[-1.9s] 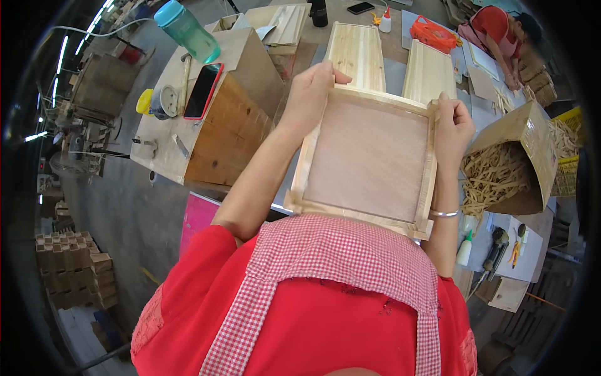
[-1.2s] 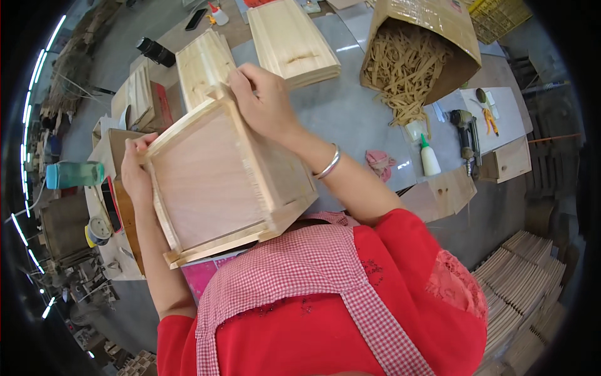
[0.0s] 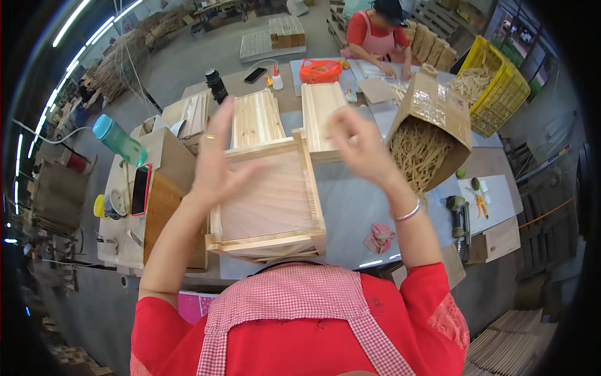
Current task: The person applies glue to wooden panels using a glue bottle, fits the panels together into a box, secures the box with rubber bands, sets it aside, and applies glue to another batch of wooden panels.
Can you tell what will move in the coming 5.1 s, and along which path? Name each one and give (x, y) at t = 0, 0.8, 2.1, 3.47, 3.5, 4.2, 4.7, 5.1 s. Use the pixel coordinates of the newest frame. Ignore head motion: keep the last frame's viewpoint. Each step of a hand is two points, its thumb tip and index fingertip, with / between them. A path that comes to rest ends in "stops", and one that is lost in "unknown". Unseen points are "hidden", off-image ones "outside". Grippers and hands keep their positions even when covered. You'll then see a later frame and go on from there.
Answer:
wooden box with cross braces: (267, 199) (267, 199) (265, 204) (242, 199) (244, 199) (259, 204) (247, 181) (275, 181)
tan rubber band: hidden (272, 148) (266, 252) stops
left hand: (252, 151)/(232, 113) (203, 176)/(191, 178) (201, 214)/(214, 189) (187, 203)/(189, 185) (189, 204)/(191, 186) (224, 216)/(246, 217) (167, 153)/(211, 143) (193, 210)/(224, 195)
right hand: (339, 136)/(339, 130) (334, 135)/(349, 140) (328, 222)/(325, 201) (295, 192)/(298, 160) (296, 193)/(299, 161) (309, 212)/(305, 211) (343, 158)/(313, 147) (366, 220)/(355, 198)

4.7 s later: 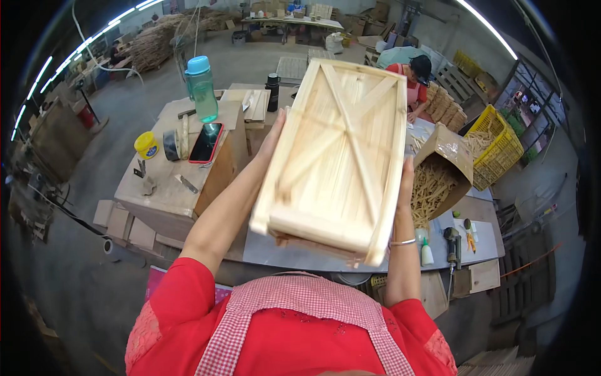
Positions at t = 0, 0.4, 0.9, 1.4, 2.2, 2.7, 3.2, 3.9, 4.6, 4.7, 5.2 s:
wooden box with cross braces: (333, 160) (351, 168) (333, 172) stops
tan rubber band: hidden (349, 212) (352, 194) (298, 150) (305, 150) (305, 150) (305, 151) (305, 152) (286, 140) (286, 142) (293, 159)
left hand: (281, 112)/(309, 123) (282, 168)/(302, 168) (286, 174)/(294, 165) (290, 159)/(297, 161) (306, 113)/(310, 110) (305, 121)/(305, 125) (307, 119)/(305, 119) (308, 113)/(304, 114) (278, 153)/(289, 152) (278, 150)/(287, 151) (275, 156)/(270, 141)
right hand: (408, 158)/(386, 149) (405, 213)/(395, 198) (415, 196)/(409, 193) (333, 180)/(327, 165) (308, 197)/(299, 173) (317, 148)/(317, 129) (305, 124)/(310, 111) stops

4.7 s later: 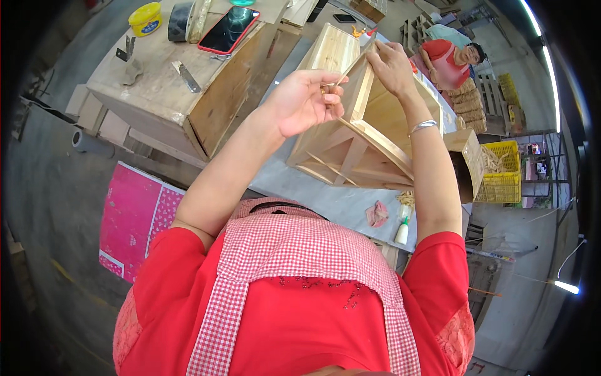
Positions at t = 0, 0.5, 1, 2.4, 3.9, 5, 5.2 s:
wooden box with cross braces: (362, 127) (362, 127) (362, 127) (362, 127) (362, 127) (375, 130) (377, 135)
tan rubber band: (349, 70) (352, 95) (352, 95) hidden hidden hidden hidden
left hand: (337, 75)/(345, 81) (333, 82)/(329, 59) (346, 116)/(355, 94) (441, 120)/(440, 101) (422, 101)/(421, 89) (371, 48)/(361, 63) (366, 73)/(354, 79)
right hand: (368, 53)/(375, 40) (366, 52)/(373, 41) (436, 93)/(433, 87) (418, 118)/(407, 118) (426, 94)/(421, 102) (437, 128)/(425, 121) (431, 144)/(424, 131)

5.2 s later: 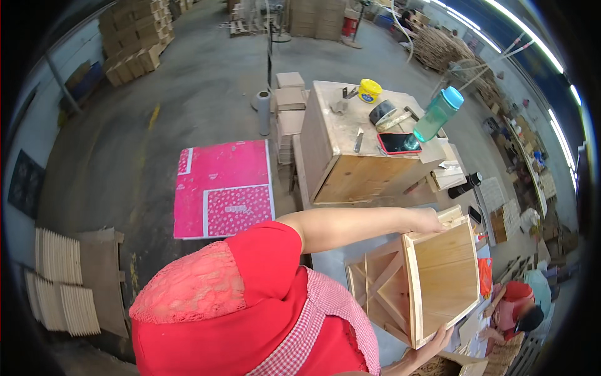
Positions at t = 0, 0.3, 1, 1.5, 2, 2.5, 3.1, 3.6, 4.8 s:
wooden box with cross braces: (418, 280) (387, 267) (205, 172) (221, 128) (240, 124) (242, 134) stops
left hand: (446, 232)/(437, 236) (379, 207)/(375, 211) (172, 182)/(173, 175) (196, 141)/(197, 137) (219, 129)/(217, 127) (231, 217)/(230, 220) (268, 265)/(263, 265) (280, 269)/(275, 268) (159, 310)/(150, 315)
right hand: (448, 324)/(451, 316) (442, 300)/(443, 290) (243, 172)/(246, 152) (251, 132)/(255, 116) (269, 129)/(274, 122) (299, 248)/(300, 251) (324, 272)/(328, 270) (328, 298)/(334, 293) (327, 307)/(336, 299)

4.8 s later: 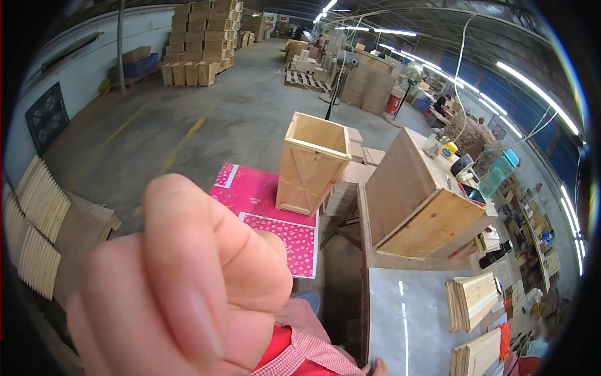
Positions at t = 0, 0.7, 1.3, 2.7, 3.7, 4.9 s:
left hand: (254, 338)/(229, 350) outside (189, 355)/(330, 372) (200, 310)/(285, 308) (263, 318)/(303, 282) (467, 348)/(457, 346)
right hand: (365, 368)/(377, 360) (358, 371)/(361, 353) (394, 371)/(391, 356) (344, 314)/(343, 314) outside outside

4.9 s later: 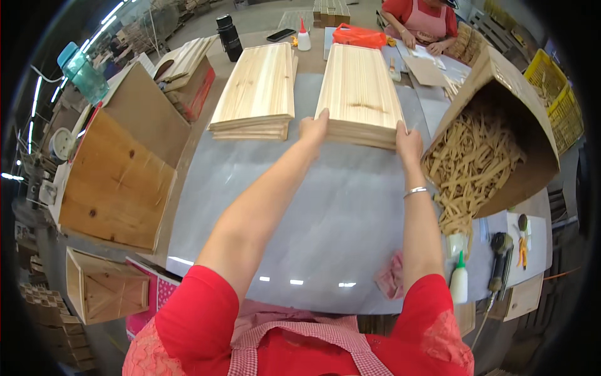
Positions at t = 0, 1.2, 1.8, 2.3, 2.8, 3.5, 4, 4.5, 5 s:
small batch of wooden panels: (362, 89) (263, 265) (245, 280) (262, 271) (207, 233) (257, 256) (287, 231) (276, 249) (277, 246)
pink rag: (391, 275) (391, 275) (391, 275) (392, 275) (396, 262) (402, 243) (417, 250) stops
left hand: (327, 113)/(320, 125) (231, 303)/(231, 291) (205, 324)/(204, 316) (236, 316)/(245, 308) (163, 294)/(164, 273) (210, 295)/(217, 277) (222, 294)/(223, 282) (233, 306)/(220, 288) (198, 270)/(176, 253)
right hand: (399, 122)/(405, 134) (313, 195)/(323, 183) (324, 191)/(321, 172) (397, 268)/(405, 254) (318, 204)/(323, 192) (415, 227)/(421, 210) (349, 175)/(359, 164) (314, 183)/(328, 175) (319, 191)/(330, 180)

